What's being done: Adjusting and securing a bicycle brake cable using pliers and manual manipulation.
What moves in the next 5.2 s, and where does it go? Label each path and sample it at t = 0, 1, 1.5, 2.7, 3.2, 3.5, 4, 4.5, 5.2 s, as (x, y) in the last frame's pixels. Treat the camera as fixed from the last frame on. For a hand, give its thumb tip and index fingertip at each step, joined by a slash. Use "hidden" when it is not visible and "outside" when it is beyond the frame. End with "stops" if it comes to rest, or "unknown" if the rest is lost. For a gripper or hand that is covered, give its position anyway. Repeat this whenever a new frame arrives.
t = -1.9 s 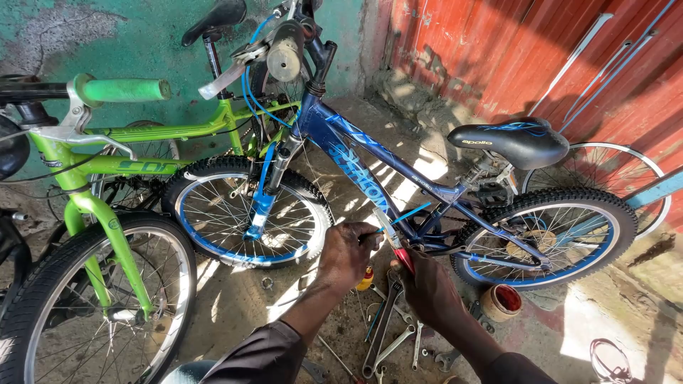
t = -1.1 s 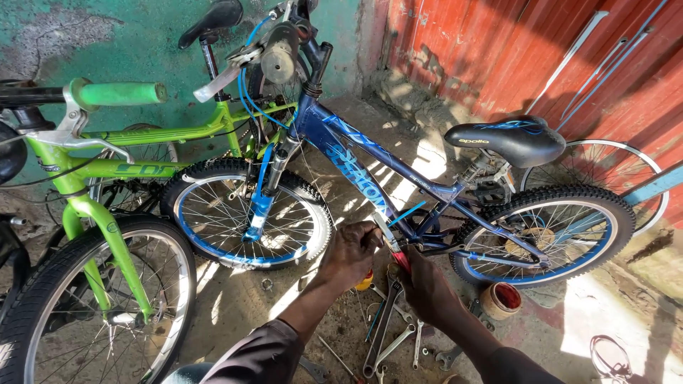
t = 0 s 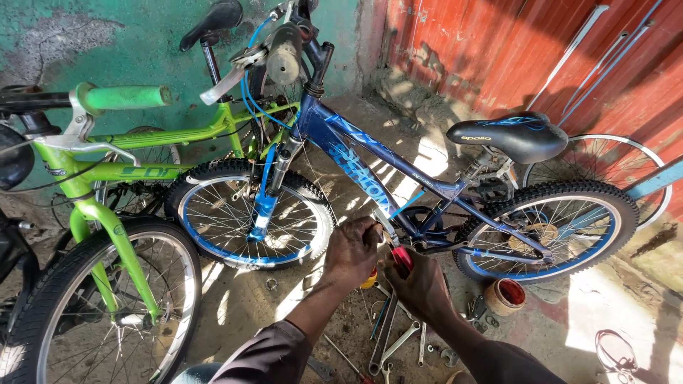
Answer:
red-handled pliers: (394, 241) (382, 250) (386, 238) (394, 236) (396, 237) (396, 237) (415, 231) (413, 245) (420, 301)
blue brake cable housing: (381, 224) (366, 229) (341, 276) (342, 296) (345, 298) (346, 296) (382, 228) (388, 235) (334, 242)
left hand: (380, 225)/(379, 243) (368, 234)/(369, 245) (370, 228)/(374, 242) (383, 222)/(389, 242) (383, 224)/(390, 242) (383, 225)/(391, 242) (381, 223)/(393, 239) (386, 235)/(397, 250) (291, 177)/(307, 183)
right hand: (382, 262)/(391, 277) (377, 266)/(379, 286) (378, 261)/(393, 281) (392, 259)/(398, 265) (381, 261)/(393, 251) (388, 261)/(392, 267) (402, 243)/(392, 263) (401, 265)/(388, 265) (381, 264)/(380, 256)

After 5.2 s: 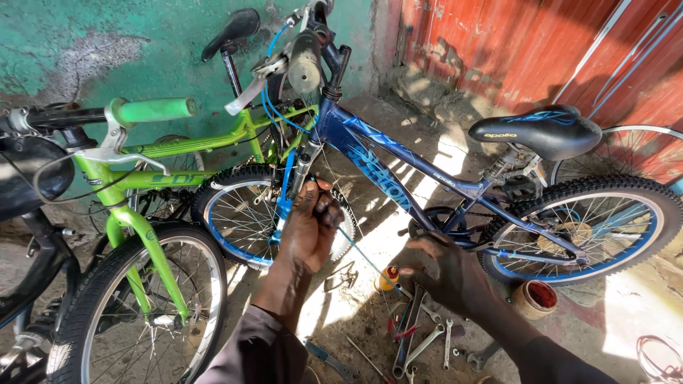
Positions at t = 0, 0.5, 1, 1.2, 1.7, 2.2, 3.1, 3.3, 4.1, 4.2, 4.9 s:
blue brake cable housing: (354, 245) (346, 224) (347, 232) (361, 259) (398, 280) (405, 276) (417, 223) (416, 222) (416, 222) (417, 222) (402, 232)
left hand: (310, 181)/(326, 187) (288, 185)/(297, 180) (319, 181)/(339, 195) (323, 189)/(342, 204) (372, 213)/(383, 231) (387, 216)/(399, 235) (411, 219)/(433, 207) (408, 221)/(424, 214) (413, 220)/(420, 217) (414, 220)/(424, 216) (419, 224)/(427, 215)
right hand: (403, 267)/(401, 259) (401, 263)/(392, 274) (390, 285)/(387, 304) (385, 281)/(389, 303) (397, 250)/(395, 238) (415, 256)/(412, 248) (433, 220)/(428, 215) (432, 221)/(426, 217) (427, 225)/(424, 221) stops

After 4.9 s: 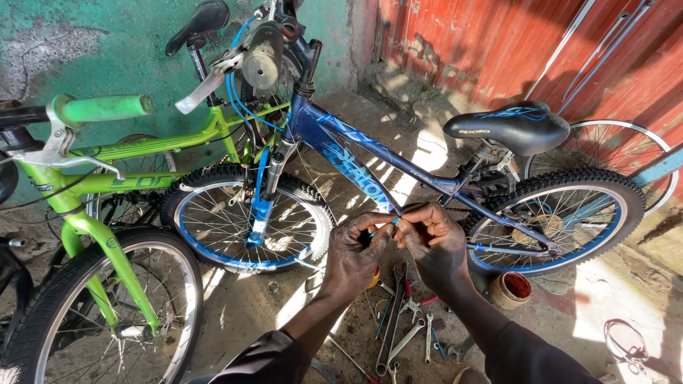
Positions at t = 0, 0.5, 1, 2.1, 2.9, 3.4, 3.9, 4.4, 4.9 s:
red-handled pliers: (414, 305) (414, 305) (414, 305) (414, 305) (414, 305) (414, 305) (414, 305) (412, 292) (396, 251)
blue brake cable housing: (376, 230) (373, 230) (379, 228) (371, 228) (372, 308) (346, 314) (295, 293) (287, 286) (278, 279)
left hand: (392, 222)/(400, 213) (391, 223)/(400, 221) (391, 226)/(393, 225) (399, 225)/(396, 224) (366, 234)/(377, 238) (345, 223)/(355, 231) (369, 237)/(375, 248) (358, 226)/(362, 235) (340, 209)/(354, 217)
right hand: (401, 225)/(402, 222) (405, 224)/(403, 218) (409, 223)/(399, 217) (402, 229)/(397, 222) (385, 256)/(382, 252) (400, 317)/(401, 322) (414, 312)/(416, 308) (422, 313)/(414, 300) (422, 250)/(402, 240)

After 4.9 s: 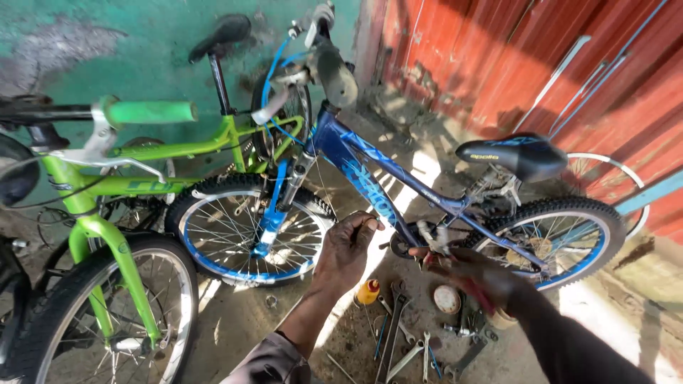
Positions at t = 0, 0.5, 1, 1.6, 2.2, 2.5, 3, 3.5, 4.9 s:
red-handled pliers: (448, 261) (456, 262) (464, 243) (457, 249) (442, 250) (447, 249) (436, 249) (439, 252) (464, 255)
blue brake cable housing: (309, 288) (379, 220) (387, 266) (377, 309) (365, 311) (361, 312) (399, 223) (400, 222) (376, 302)
left hand: (374, 222)/(384, 230) (382, 219)/(395, 228) (389, 226)/(402, 242) (410, 232)/(415, 257) (410, 237)/(410, 263) (407, 234)/(407, 259) (399, 230)/(386, 250) (400, 231)/(398, 247) (408, 246)/(422, 267)
right hand: (444, 264)/(423, 255) (440, 268)/(420, 266) (437, 273)/(417, 270) (433, 276)/(413, 274) (426, 273)/(417, 269) (423, 273)/(439, 298) (425, 275)/(439, 280) (419, 285)/(440, 269) (435, 277)/(450, 272)

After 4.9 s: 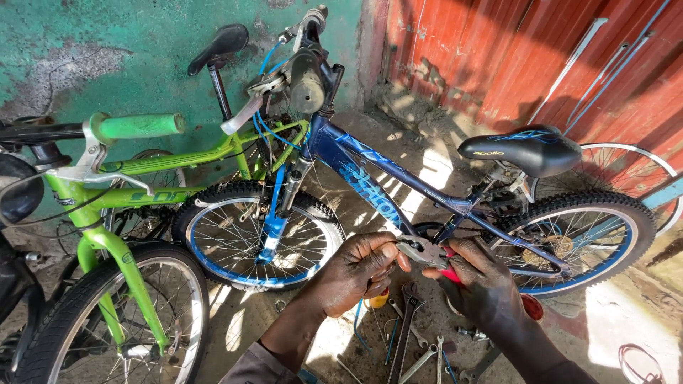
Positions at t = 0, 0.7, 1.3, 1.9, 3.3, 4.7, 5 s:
red-handled pliers: (438, 258) (426, 257) (414, 289) (411, 294) (451, 275) (464, 252) (468, 252)
blue brake cable housing: (360, 307) (386, 233) (290, 245) (287, 250) (344, 222) (405, 246) (418, 251)
left hand: (392, 249)/(409, 270) (378, 234)/(388, 240) (360, 247)/(376, 247) (368, 261)/(380, 257) (347, 223)/(361, 236) (403, 254)/(414, 253) (419, 252)/(427, 245)
right hand: (431, 280)/(441, 274) (429, 283)/(406, 281) (427, 308)/(425, 336) (425, 322)/(443, 343) (436, 284)/(441, 275) (440, 259)/(431, 249) (432, 252)/(427, 246)

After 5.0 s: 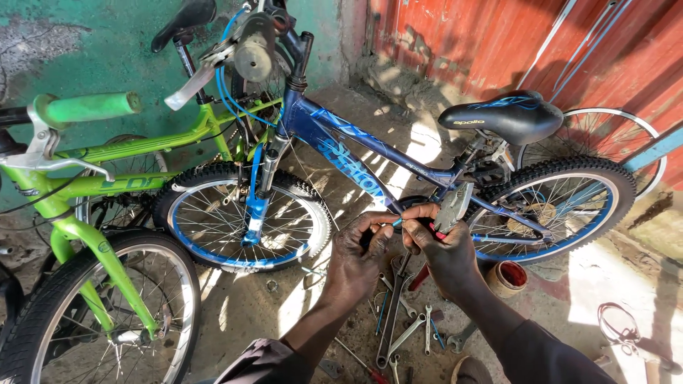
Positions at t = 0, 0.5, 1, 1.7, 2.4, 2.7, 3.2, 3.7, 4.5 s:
red-handled pliers: (445, 222) (449, 223) (449, 228) (448, 234) (448, 233) (449, 229) (445, 233) (445, 237) (422, 235)
left hand: (395, 225)/(403, 217) (393, 228)/(404, 223) (395, 230)/(402, 225) (402, 230)/(404, 224) (403, 233)/(405, 226) (399, 235)/(404, 234) (395, 232)/(397, 232) (409, 236)/(410, 231) (377, 230)/(380, 233)
right hand: (410, 224)/(404, 218) (415, 221)/(407, 219) (410, 224)/(403, 223) (409, 229)/(409, 219) (408, 231)/(409, 225) (407, 231)/(405, 227) (407, 233)/(404, 223) (411, 235)/(409, 229) (402, 231)/(397, 241)

